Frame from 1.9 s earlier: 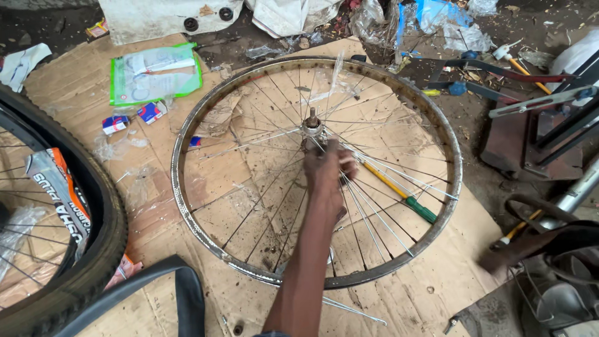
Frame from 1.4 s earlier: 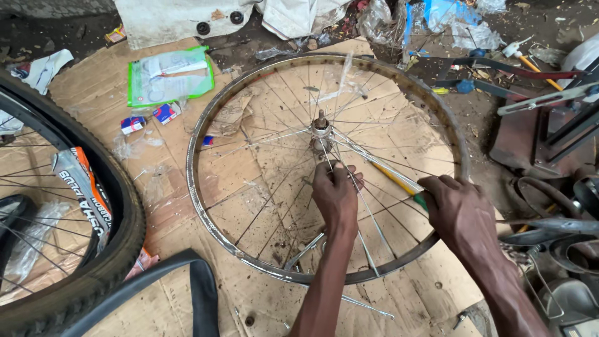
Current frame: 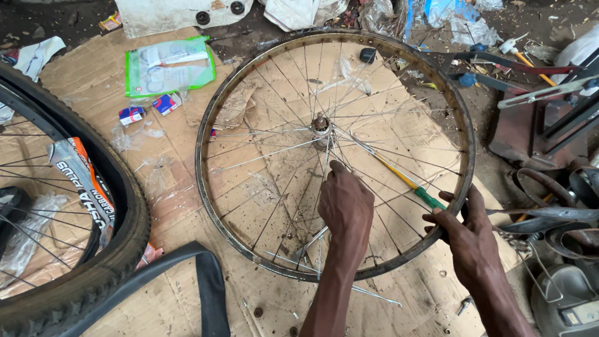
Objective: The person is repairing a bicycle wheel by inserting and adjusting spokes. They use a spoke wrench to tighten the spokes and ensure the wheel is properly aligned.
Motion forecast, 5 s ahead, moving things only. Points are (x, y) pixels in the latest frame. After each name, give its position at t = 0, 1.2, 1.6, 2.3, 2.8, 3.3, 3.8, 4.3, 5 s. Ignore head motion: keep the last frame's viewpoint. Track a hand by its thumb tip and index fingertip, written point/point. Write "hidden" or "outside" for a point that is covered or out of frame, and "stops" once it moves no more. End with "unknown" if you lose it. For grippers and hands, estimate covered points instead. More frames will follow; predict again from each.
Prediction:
silver wheel spoke: (365, 292) (365, 292) (365, 292) (365, 292) (438, 325) (414, 200) (368, 78) (347, 70) (354, 92)
left hand: (357, 182)/(343, 176) (308, 153)/(295, 122) (308, 146)/(308, 133) (304, 159)/(309, 137) (305, 161)/(312, 136) (304, 171)/(308, 136) (297, 161)/(306, 136) (307, 167)/(307, 136) (302, 160)/(307, 144)
right hand: (438, 211)/(455, 182) (452, 183)/(453, 172) (412, 268)/(408, 260) (400, 336)/(393, 307) (476, 330)/(469, 309) (390, 228)/(365, 231) (366, 75)/(368, 75) (333, 81)/(346, 85) (330, 114)/(345, 109)

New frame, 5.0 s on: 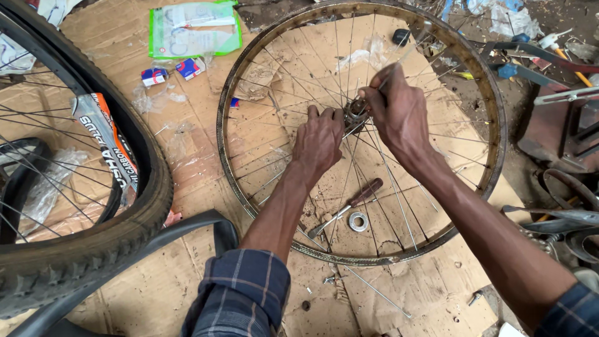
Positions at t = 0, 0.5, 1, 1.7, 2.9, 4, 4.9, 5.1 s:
bare metal bicycle wheel: (359, 128) (359, 129) (359, 128) (360, 128) (462, 64) (486, 71) (549, 53) (557, 50)
silver wheel spoke: (395, 67) (398, 76) (385, 77) (380, 95) hidden (517, 190) (578, 182) (581, 176)
left hand: (327, 137)/(333, 120) (326, 132)/(332, 118) (322, 148)/(328, 102) (353, 146)/(329, 132) (435, 130)/(400, 38) (456, 128)/(438, 40) (504, 90)/(515, 17) (501, 120)/(497, 27)
right hand: (365, 90)/(382, 85) (365, 90)/(377, 94) (365, 93)/(376, 88) (360, 116)/(369, 106) (488, 109)/(504, 91) (480, 151)/(495, 112) (538, 143)/(581, 109) (545, 140)/(592, 103)

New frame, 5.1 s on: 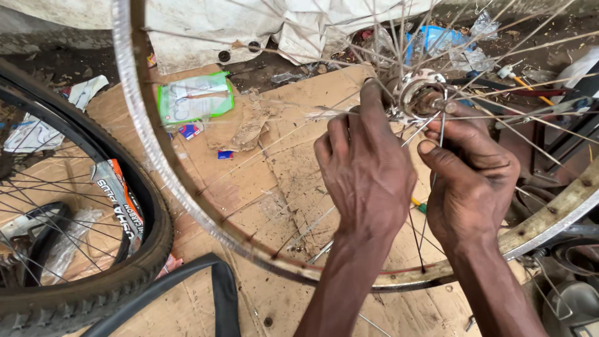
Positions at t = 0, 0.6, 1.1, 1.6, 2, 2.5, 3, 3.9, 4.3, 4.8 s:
bare metal bicycle wheel: (407, 95) (405, 102) (413, 93) (411, 99) (407, 102) (368, 151) (359, 132) (352, 128) (331, 146) (340, 156)
silver wheel spoke: (434, 173) (431, 167) (435, 171) (434, 173) (424, 179) (386, 200) (378, 177) hidden hidden hidden
left hand: (394, 143)/(360, 88) (385, 142)/(351, 91) (407, 135)/(364, 85) (395, 132)/(374, 97) (370, 128)/(374, 107) (330, 176)/(339, 134) (339, 161)/(305, 109) (325, 154)/(325, 94) (331, 131)/(341, 121) (334, 140)/(350, 133)
right hand: (426, 153)/(439, 125) (421, 161)/(428, 132) (424, 155)/(434, 124) (422, 159)/(431, 129) (415, 160)/(424, 133) (379, 176)/(378, 152) (370, 167)/(361, 144) (404, 159)/(404, 147) (417, 169)/(423, 144) (407, 184)/(417, 137)

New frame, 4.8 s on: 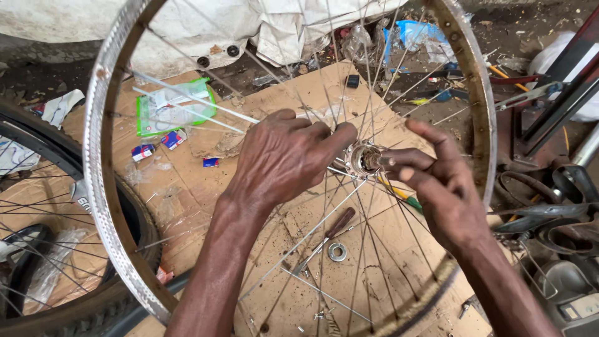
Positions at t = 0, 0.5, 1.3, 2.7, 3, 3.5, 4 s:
bare metal bicycle wheel: (328, 157) (326, 159) (327, 159) (321, 128) (336, 101) (308, 183) (295, 194)
left hand: (322, 141)/(337, 134) (333, 142)/(342, 134) (336, 142)/(348, 138) (299, 120)/(314, 103) (334, 98)/(341, 85) (280, 172)/(285, 156) (268, 192)/(267, 175)
right hand: (395, 182)/(403, 134) (370, 195)/(381, 146) (391, 186)/(396, 142) (360, 142)/(358, 86) (379, 133)/(380, 74) (321, 167)/(301, 136) (329, 174)/(322, 147)

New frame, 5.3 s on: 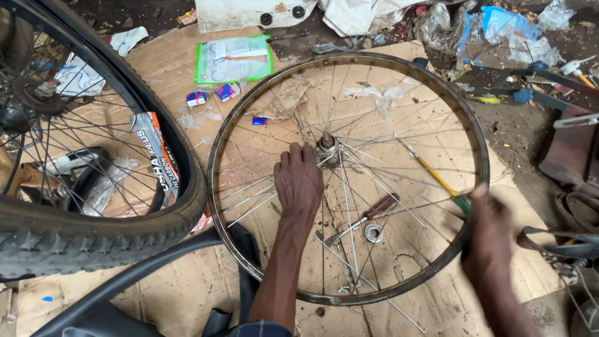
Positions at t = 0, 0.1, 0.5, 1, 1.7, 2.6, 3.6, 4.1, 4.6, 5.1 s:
bare metal bicycle wheel: (340, 168) (341, 169) (340, 169) (352, 172) (342, 168) (370, 152) (422, 176) (442, 199) (442, 210) (415, 180)
left hand: (311, 165)/(308, 154) (309, 164)/(309, 155) (308, 174)/(308, 166) (306, 167)/(306, 155) (312, 172)/(317, 145) (316, 165)/(330, 137) (353, 172)/(382, 150) (398, 187)/(410, 175) (404, 193)/(412, 182) (359, 172)/(386, 157)
right hand: (478, 188)/(481, 190) (451, 215)/(465, 210) (472, 181)/(477, 179) (482, 213)/(477, 220) (413, 183)/(416, 159) (422, 181)/(397, 132) (470, 141)/(452, 131) (495, 168)/(468, 152) (527, 168)/(510, 151) (438, 211)/(455, 144)

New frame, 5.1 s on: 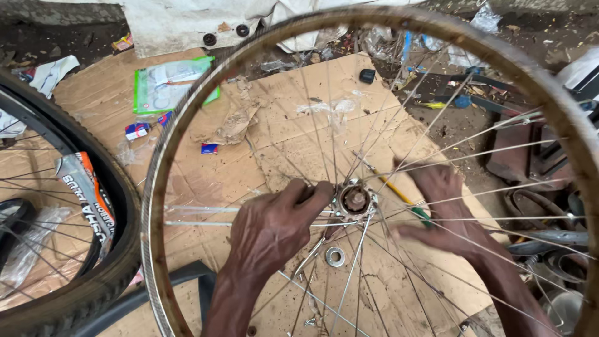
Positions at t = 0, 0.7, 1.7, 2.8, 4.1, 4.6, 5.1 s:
bare metal bicycle wheel: (360, 204) (375, 177) (370, 185) (329, 177) (330, 185) (344, 182) (330, 185)
left hand: (301, 204)/(325, 186) (332, 158)/(356, 144) (325, 161)/(353, 150) (350, 158)/(360, 140) (350, 149)/(355, 146) (302, 164)/(317, 160) (285, 170)/(295, 155)
right hand: (389, 231)/(396, 163) (414, 216)/(416, 171) (427, 245)/(417, 148) (494, 159)/(481, 152) (385, 243)/(365, 202) (364, 191)/(363, 182) (397, 160)/(406, 132)

